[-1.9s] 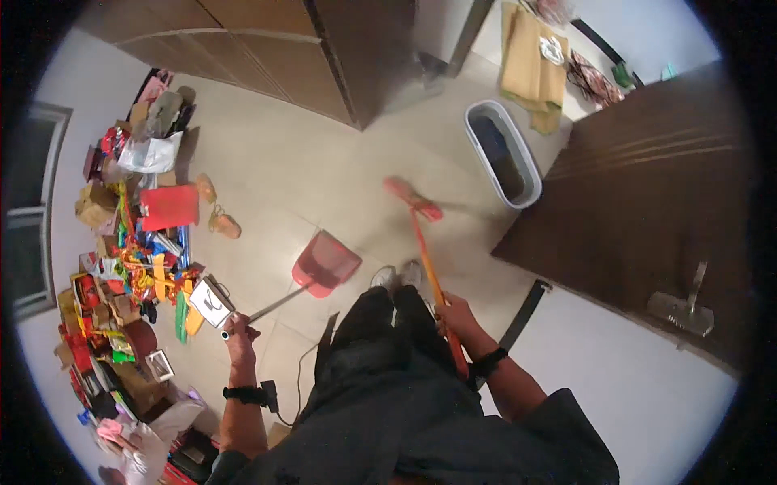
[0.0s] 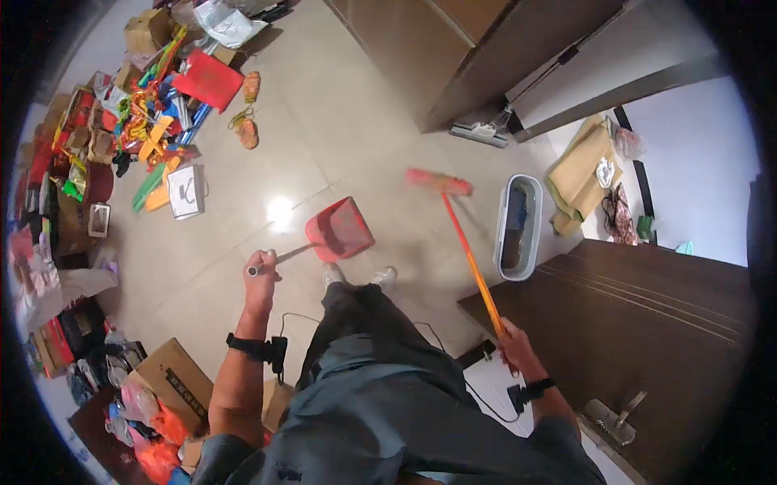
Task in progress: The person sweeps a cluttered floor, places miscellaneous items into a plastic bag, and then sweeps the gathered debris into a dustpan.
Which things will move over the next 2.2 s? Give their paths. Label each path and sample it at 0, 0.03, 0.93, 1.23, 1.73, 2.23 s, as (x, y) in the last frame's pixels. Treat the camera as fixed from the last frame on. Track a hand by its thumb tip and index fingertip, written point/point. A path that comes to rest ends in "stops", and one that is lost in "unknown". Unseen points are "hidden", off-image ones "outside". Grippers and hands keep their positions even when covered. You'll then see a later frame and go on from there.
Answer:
red broom with orange handle: (467, 250) (469, 246) (408, 270) (411, 279) (409, 256) (355, 291)
red long-handled dustpan: (339, 230) (340, 230) (330, 234) (327, 235) (312, 241) (294, 250)
left hand: (268, 251)/(272, 266) (274, 247)/(277, 263) (295, 239)/(292, 254) (296, 240)/(292, 254) (274, 249)/(273, 265) (254, 253)/(254, 268)
right hand: (499, 329)/(494, 319) (499, 325)/(495, 315) (440, 365)/(435, 340) (428, 356)/(426, 341) (437, 329)/(430, 312) (403, 360)/(396, 341)

